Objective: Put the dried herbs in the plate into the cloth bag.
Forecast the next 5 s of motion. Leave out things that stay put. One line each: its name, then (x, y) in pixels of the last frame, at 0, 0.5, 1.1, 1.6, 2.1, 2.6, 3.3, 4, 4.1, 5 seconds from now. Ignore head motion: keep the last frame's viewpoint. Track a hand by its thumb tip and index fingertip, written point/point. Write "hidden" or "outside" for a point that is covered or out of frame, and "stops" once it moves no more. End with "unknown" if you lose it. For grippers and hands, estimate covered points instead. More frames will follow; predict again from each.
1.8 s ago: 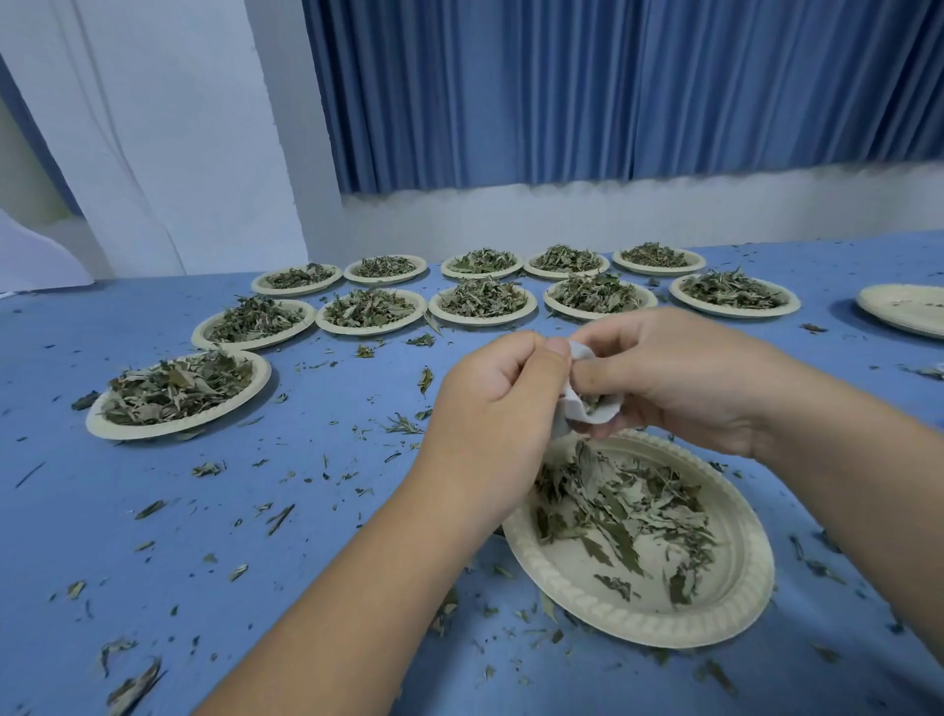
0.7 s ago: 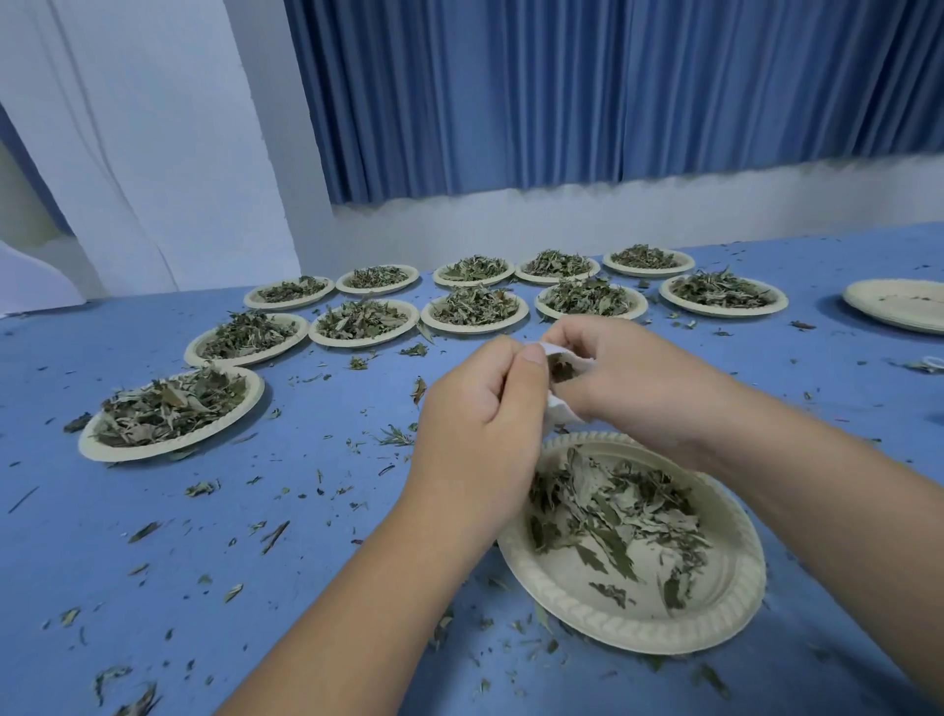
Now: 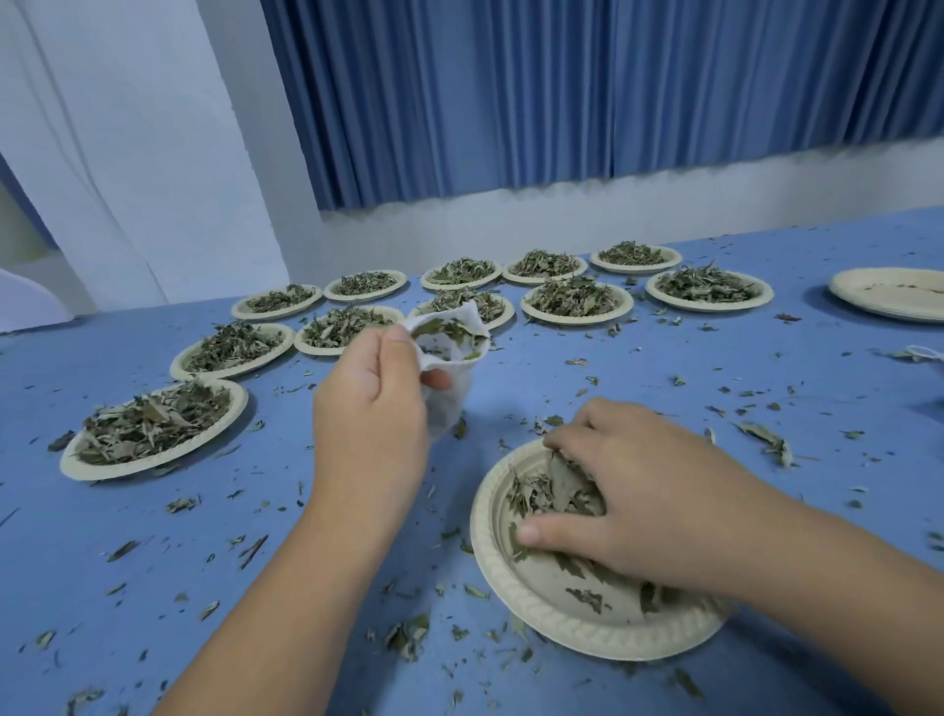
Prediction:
white cloth bag: (447, 363) (461, 364) (483, 378) (508, 399) (536, 405) (547, 398) (539, 392) (548, 394) (545, 396) (538, 401)
bunch of dried herbs: (555, 495) (529, 525) (515, 542) (544, 511) (572, 425) (579, 430) (565, 434) (566, 442) (561, 446) (549, 420)
left hand: (391, 322)/(419, 372) (413, 336)/(425, 393) (440, 349)/(442, 407) (475, 362)/(458, 421) (529, 383)/(498, 442) (554, 404)/(522, 453) (542, 395)/(511, 446) (554, 398)/(528, 450) (551, 394)/(526, 451) (530, 374)/(514, 435)
right hand: (516, 537)/(527, 438) (485, 544)/(496, 493) (494, 538)/(497, 533) (509, 512)/(504, 522) (547, 421)/(548, 435) (549, 424)/(573, 456) (541, 437)/(530, 444) (565, 423)/(554, 428) (560, 429)/(542, 430) (547, 430)/(549, 417)

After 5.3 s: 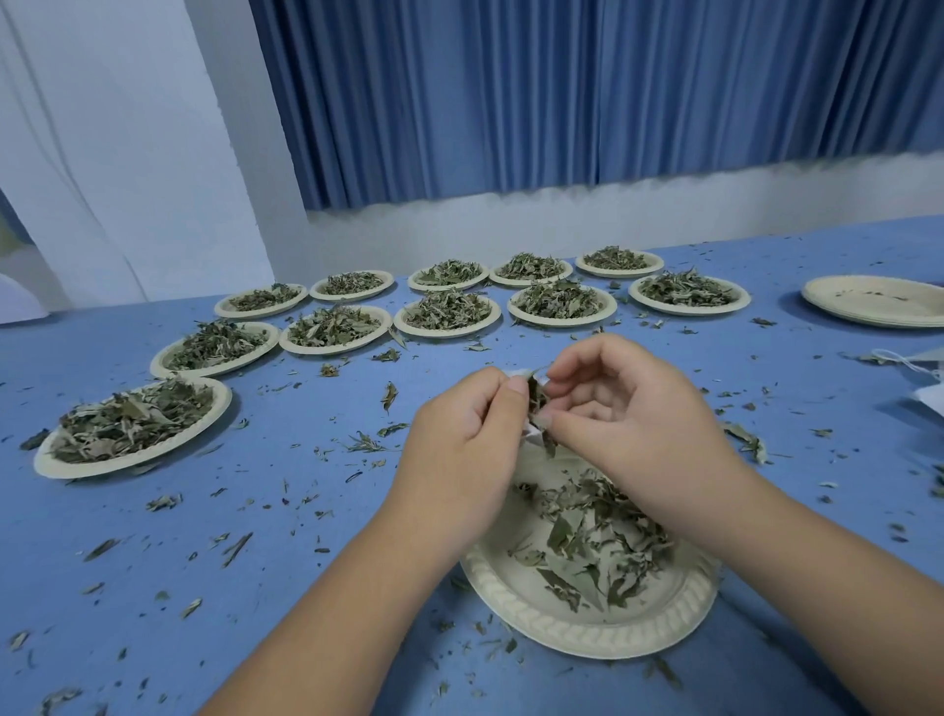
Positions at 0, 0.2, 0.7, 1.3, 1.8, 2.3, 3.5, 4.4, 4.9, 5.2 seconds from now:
white cloth bag: (527, 396) (523, 394) (530, 406) (538, 399) (513, 391) (506, 394) (495, 377) (503, 388) (533, 406) (559, 411)
bunch of dried herbs: (540, 407) (536, 409) (539, 433) (545, 442) (521, 424) (505, 390) (495, 376) (501, 383) (530, 410) hidden
bunch of dried herbs: (599, 537) (599, 537) (599, 537) (599, 537) (599, 537) (599, 537) (599, 537) (569, 532) (599, 447) (588, 435)
left hand: (519, 373)/(499, 434) (511, 367)/(502, 425) (521, 378)/(510, 431) (516, 374)/(522, 422) (490, 372)/(478, 428) (482, 369)/(471, 428) (459, 357)/(456, 417) (467, 365)/(453, 423) (508, 380)/(483, 440) (550, 404)/(517, 452)
right hand: (535, 417)/(546, 383) (535, 406)/(547, 346) (531, 415)/(514, 418) (514, 411)/(509, 392) (480, 399)/(470, 387) (506, 413)/(505, 361) (627, 592)/(538, 477) (574, 539)/(557, 533) (609, 474)/(591, 465) (587, 450)/(579, 455)

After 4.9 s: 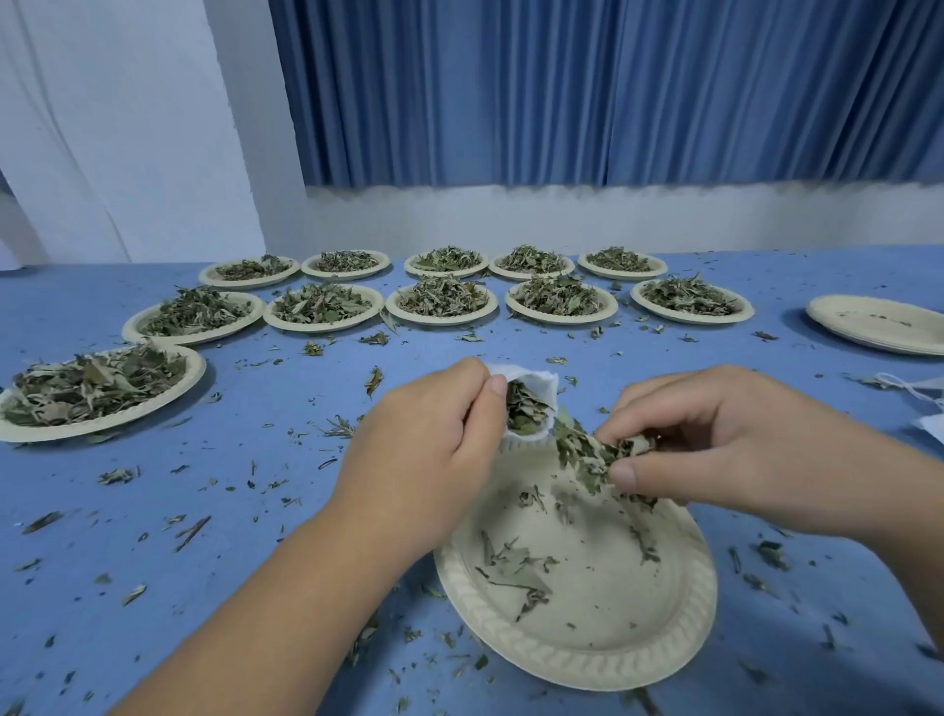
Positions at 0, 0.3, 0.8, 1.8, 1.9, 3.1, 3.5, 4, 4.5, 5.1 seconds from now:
white cloth bag: (527, 403) (555, 411) (509, 398) (537, 384) (539, 388) (540, 387) (528, 392) (495, 387) (500, 396) (514, 405)
bunch of dried herbs: (599, 455) (585, 440) (594, 433) (556, 438) (558, 440) (556, 426) (538, 424) (491, 380) (494, 396) (512, 412)
left hand: (501, 373)/(469, 436) (546, 402)/(505, 452) (574, 423)/(537, 467) (540, 391)/(513, 448) (541, 393)/(514, 450) (538, 384)/(519, 448) (516, 374)/(514, 444) (460, 335)/(448, 401) (461, 344)/(445, 409) (488, 361)/(463, 424)
right hand: (605, 485)/(586, 473) (581, 455)/(572, 460) (559, 418)/(582, 449) (545, 413)/(521, 413) (551, 414)/(522, 417) (529, 415)/(528, 406) (520, 416)/(516, 395) (462, 395)/(463, 382) (475, 396)/(470, 397) (489, 382)/(495, 390)

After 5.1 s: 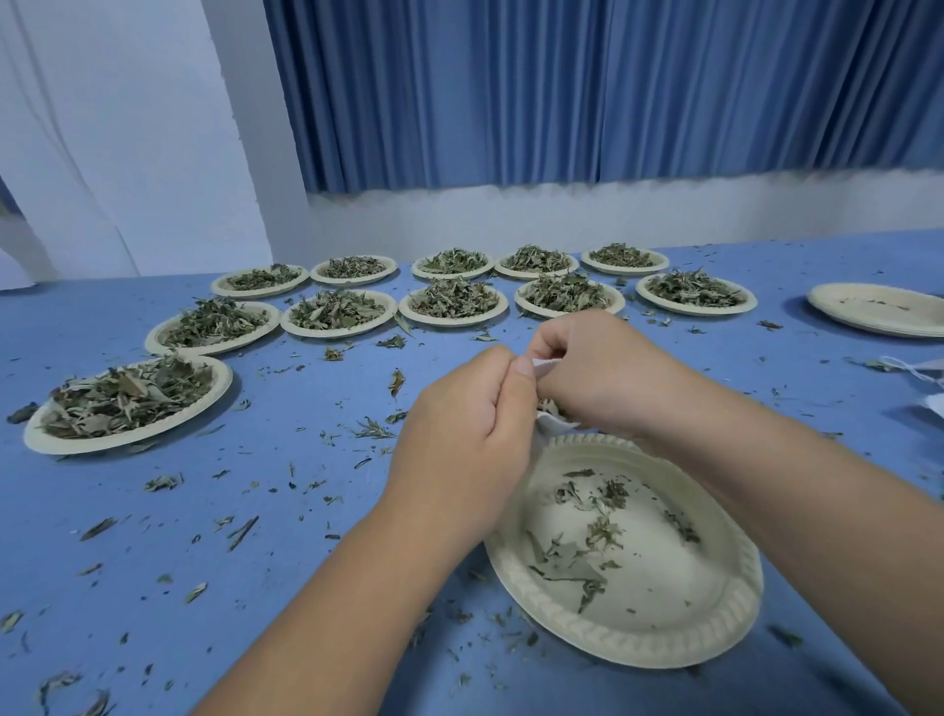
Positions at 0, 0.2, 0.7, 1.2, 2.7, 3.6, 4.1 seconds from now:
white cloth bag: (549, 399) (543, 393) (551, 404) (529, 394) (506, 381) (516, 380) (525, 388)
bunch of dried herbs: (547, 406) (541, 393) (531, 390) (522, 388) (500, 367) (513, 373) (519, 379)
pinch of dried herbs: (578, 549) (578, 549) (578, 549) (578, 549) (578, 549) (555, 572) (556, 575)
left hand: (527, 358)/(506, 418) (511, 351)/(498, 412) (530, 357)/(516, 423) (498, 341)/(493, 407) (454, 328)/(455, 392) (466, 333)/(464, 399) (475, 338)/(469, 406)
right hand: (519, 379)/(528, 386) (533, 379)/(509, 377) (530, 390)/(527, 391) (523, 382)/(508, 376) (544, 600)/(523, 488) (539, 593)/(493, 561) (540, 572)/(527, 583)

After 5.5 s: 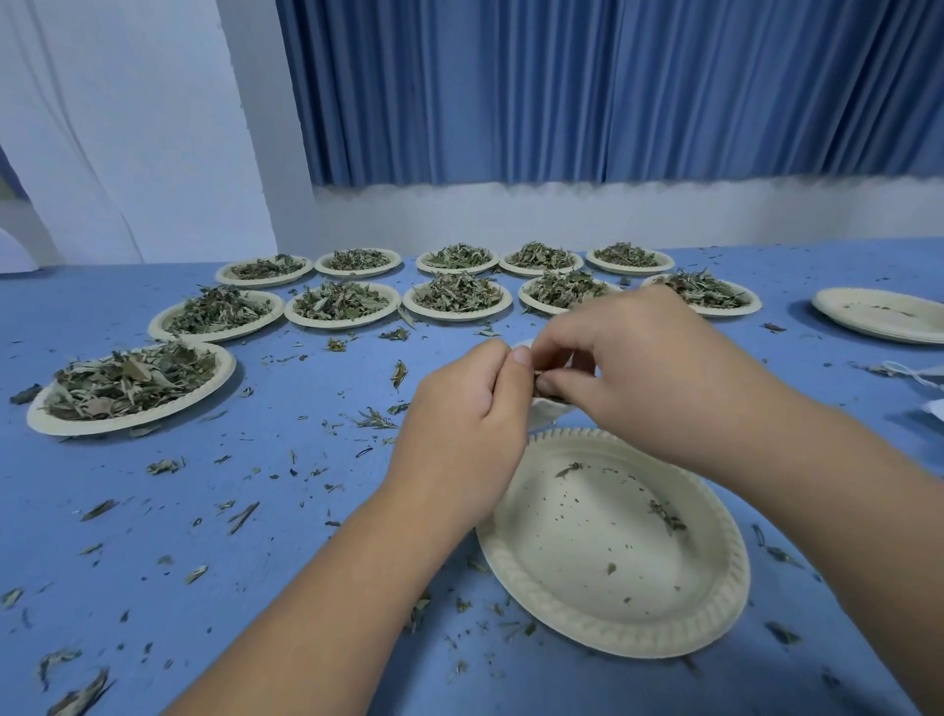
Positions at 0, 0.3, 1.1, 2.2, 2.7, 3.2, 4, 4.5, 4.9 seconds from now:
white cloth bag: (543, 399) (563, 388) (609, 395) (586, 386) (562, 377) (538, 381) (571, 382) (583, 401) (576, 405)
left hand: (522, 345)/(509, 411) (510, 337)/(498, 403) (508, 340)/(493, 406) (526, 345)/(507, 409) (517, 343)/(509, 404) (532, 352)/(513, 415) (542, 358)/(518, 416) (532, 360)/(526, 417) (548, 373)/(513, 429)
right hand: (534, 369)/(525, 371) (583, 374)/(562, 382) (660, 511)/(631, 497) (576, 364)/(567, 381) (536, 381)/(542, 371) (523, 376)/(526, 382) (521, 389)/(552, 390) (516, 375)/(538, 395) (543, 410)/(530, 400)

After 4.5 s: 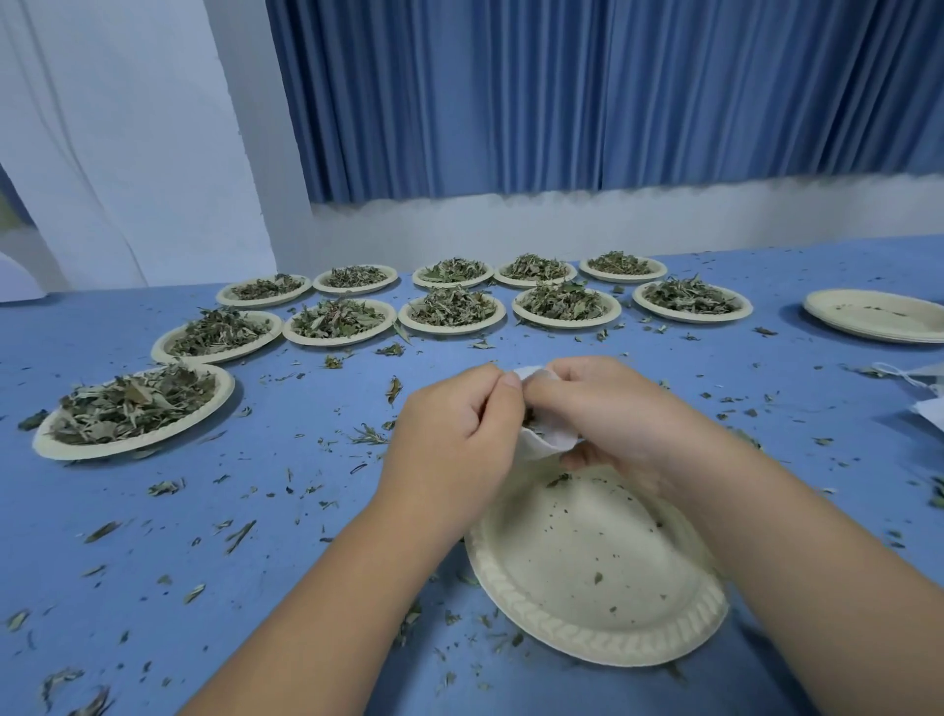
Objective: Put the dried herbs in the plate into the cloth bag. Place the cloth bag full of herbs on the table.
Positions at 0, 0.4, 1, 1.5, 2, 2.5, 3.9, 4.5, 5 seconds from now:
white cloth bag: (541, 419) (536, 422) (552, 422) (650, 337) outside outside outside stops
paper plate: (596, 555) (596, 555) (596, 555) (596, 555) (596, 555) hidden (632, 533) outside (925, 295)
left hand: (512, 376)/(507, 431) (528, 388)/(494, 444) (528, 378)/(520, 449) (566, 258)/(583, 325) outside (916, 357)/(904, 400) (543, 450)/(547, 446) (692, 341)/(704, 346) (687, 351)/(706, 348)
right hand: (500, 390)/(523, 408) (530, 422)/(516, 413) (544, 423)/(528, 424) (614, 449)/(599, 324) outside outside (691, 460)/(688, 478) outside (941, 319)/(943, 318)

